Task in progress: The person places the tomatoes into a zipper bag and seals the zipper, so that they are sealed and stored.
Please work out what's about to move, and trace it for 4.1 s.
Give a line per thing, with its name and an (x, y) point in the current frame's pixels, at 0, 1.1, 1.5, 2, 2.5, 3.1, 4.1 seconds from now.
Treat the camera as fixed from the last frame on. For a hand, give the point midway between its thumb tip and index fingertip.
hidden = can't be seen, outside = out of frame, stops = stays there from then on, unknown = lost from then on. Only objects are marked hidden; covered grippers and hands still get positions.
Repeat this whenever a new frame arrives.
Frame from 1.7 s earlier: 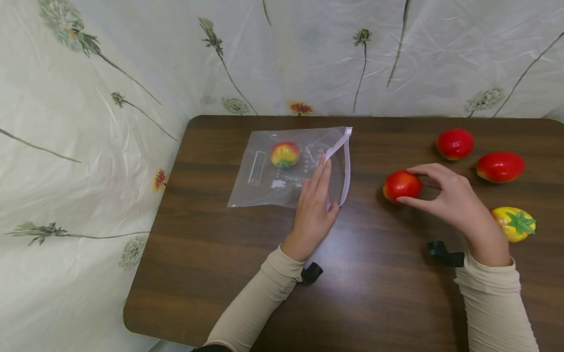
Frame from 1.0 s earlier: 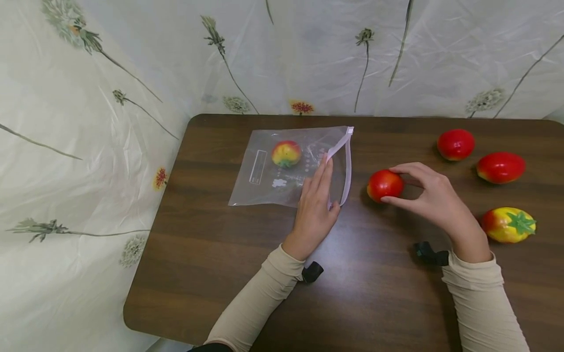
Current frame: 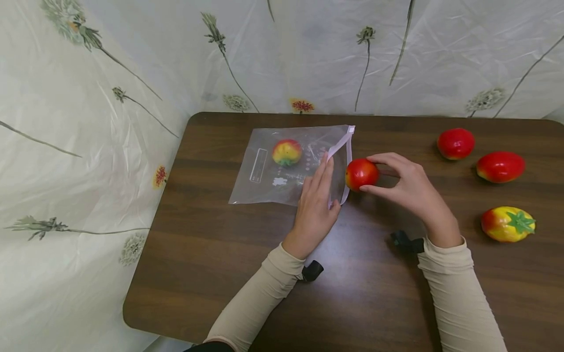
red tomato: (361, 175) (345, 166) (340, 164) (337, 164) (321, 161) (319, 161) (311, 153)
right hand: (372, 175) (355, 167) (352, 166) (348, 167) (349, 170) (342, 173) (338, 171)

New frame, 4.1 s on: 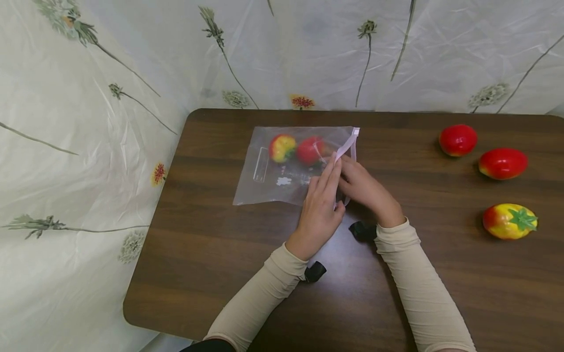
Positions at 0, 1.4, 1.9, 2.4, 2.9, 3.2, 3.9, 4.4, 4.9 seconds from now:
red tomato: (311, 151) (301, 153) stops
right hand: (338, 168) (336, 170) (337, 171) (337, 171) (341, 173) (340, 172) (348, 175) (361, 183) (380, 186)

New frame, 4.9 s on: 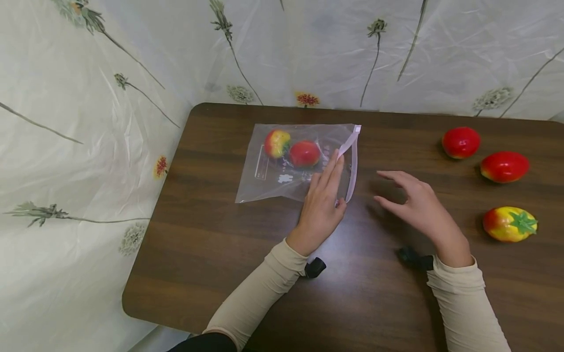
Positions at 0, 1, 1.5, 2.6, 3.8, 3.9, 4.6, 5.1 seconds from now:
yellow-red tomato with green leaves: (509, 224) (509, 224) (509, 224) (507, 223) (470, 199) (465, 199) (431, 193) (417, 190)
right hand: (384, 186) (464, 185) (500, 196) (517, 210) (479, 196) (475, 195) (443, 193) (430, 191)

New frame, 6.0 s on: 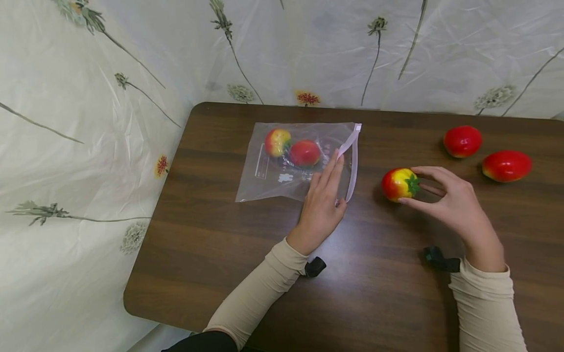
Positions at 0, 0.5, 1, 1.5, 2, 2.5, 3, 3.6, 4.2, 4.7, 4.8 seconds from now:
yellow-red tomato with green leaves: (400, 185) (383, 178) (369, 174) (354, 171) (348, 168) (340, 164) (339, 163) (334, 163) (327, 162) (323, 163) (322, 162)
right hand: (412, 186) (396, 180) (380, 174) (365, 173) (357, 170) (354, 168) (355, 168) (355, 170) (350, 171) (346, 173) (345, 174)

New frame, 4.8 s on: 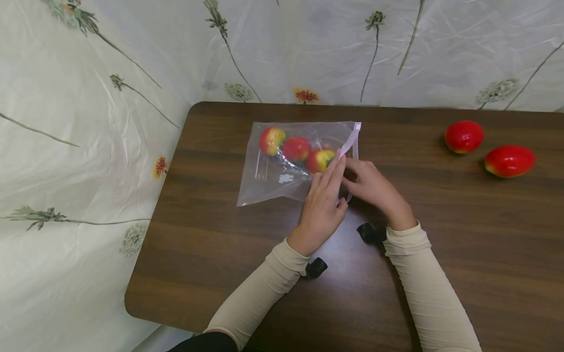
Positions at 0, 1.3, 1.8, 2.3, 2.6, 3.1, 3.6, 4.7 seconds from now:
red tomato: (296, 150) (297, 139) stops
yellow-red tomato with green leaves: (322, 160) (325, 143) (324, 139) (326, 135) (326, 139) (326, 141) (323, 142) (325, 146)
right hand: (345, 172) (343, 161) (336, 160) (336, 163) (339, 164) (344, 158) (342, 161) (348, 160)

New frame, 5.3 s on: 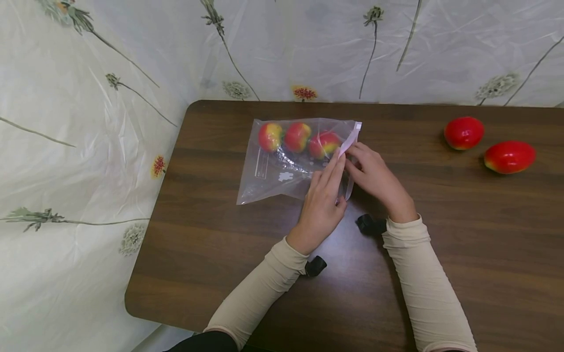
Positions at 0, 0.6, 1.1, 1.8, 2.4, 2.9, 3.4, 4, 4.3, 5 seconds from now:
oblong red tomato: (509, 157) (509, 157) (509, 157) (509, 157) (509, 157) (513, 158) (512, 157) (511, 157) (509, 157) (496, 153)
right hand: (349, 157) (355, 163) (372, 162) (416, 159) (481, 151) (520, 148) (527, 154) (524, 154) (522, 154) (509, 151)

